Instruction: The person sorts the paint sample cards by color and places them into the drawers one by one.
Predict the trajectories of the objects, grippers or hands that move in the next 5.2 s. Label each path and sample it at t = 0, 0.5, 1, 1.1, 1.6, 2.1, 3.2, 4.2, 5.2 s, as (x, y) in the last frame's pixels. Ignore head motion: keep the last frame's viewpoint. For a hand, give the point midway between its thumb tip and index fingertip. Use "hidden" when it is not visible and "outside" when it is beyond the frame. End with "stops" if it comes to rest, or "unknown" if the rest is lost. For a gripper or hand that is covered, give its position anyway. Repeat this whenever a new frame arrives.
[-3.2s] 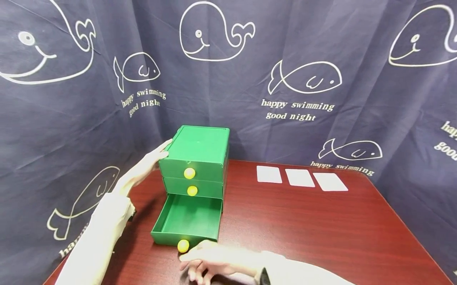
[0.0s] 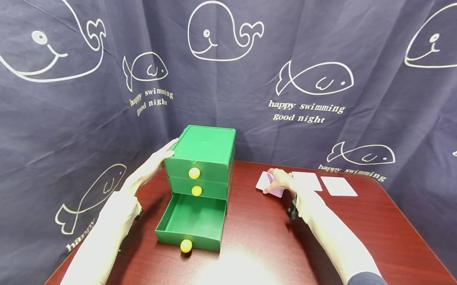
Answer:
white paint sample card: (270, 184) (263, 191) (251, 206) (249, 209) (225, 225) (203, 219) (205, 225) stops
right hand: (270, 183) (262, 190) (249, 207) (246, 212) (223, 229) (204, 224) (226, 207) unknown

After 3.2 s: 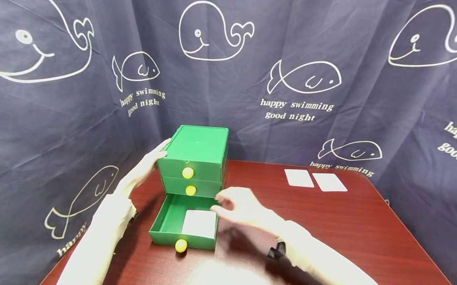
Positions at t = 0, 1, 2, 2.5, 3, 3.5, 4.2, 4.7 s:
white paint sample card: (299, 178) (299, 178) hidden hidden (286, 178) (271, 181) (253, 195) (232, 211)

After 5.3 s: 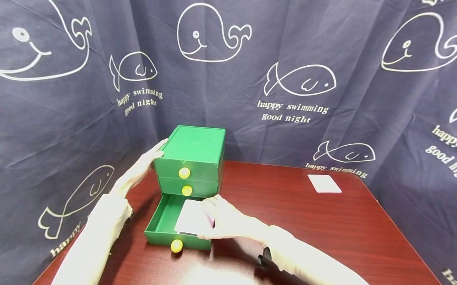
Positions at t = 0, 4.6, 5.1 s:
right hand: (203, 224) (337, 224) unknown

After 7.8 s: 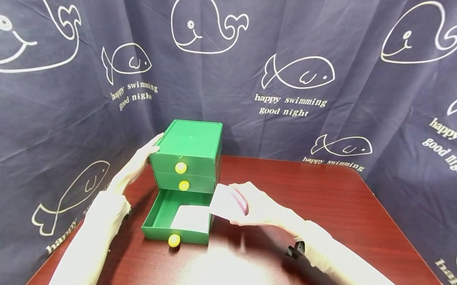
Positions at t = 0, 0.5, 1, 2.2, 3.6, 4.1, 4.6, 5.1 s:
white paint sample card: hidden hidden (204, 210) (187, 216) (188, 211) stops
green drawer with yellow knob: (180, 217) (180, 217) (180, 217) (180, 217) (179, 217) (179, 215) (181, 212) (183, 205)

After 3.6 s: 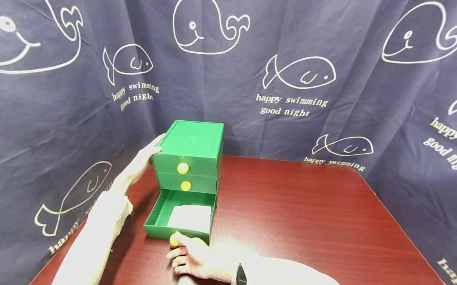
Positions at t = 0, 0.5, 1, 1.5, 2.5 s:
green drawer with yellow knob: (181, 217) (181, 216) (183, 212) (185, 206) hidden
right hand: (174, 240) (175, 239) (177, 231) (183, 219) unknown

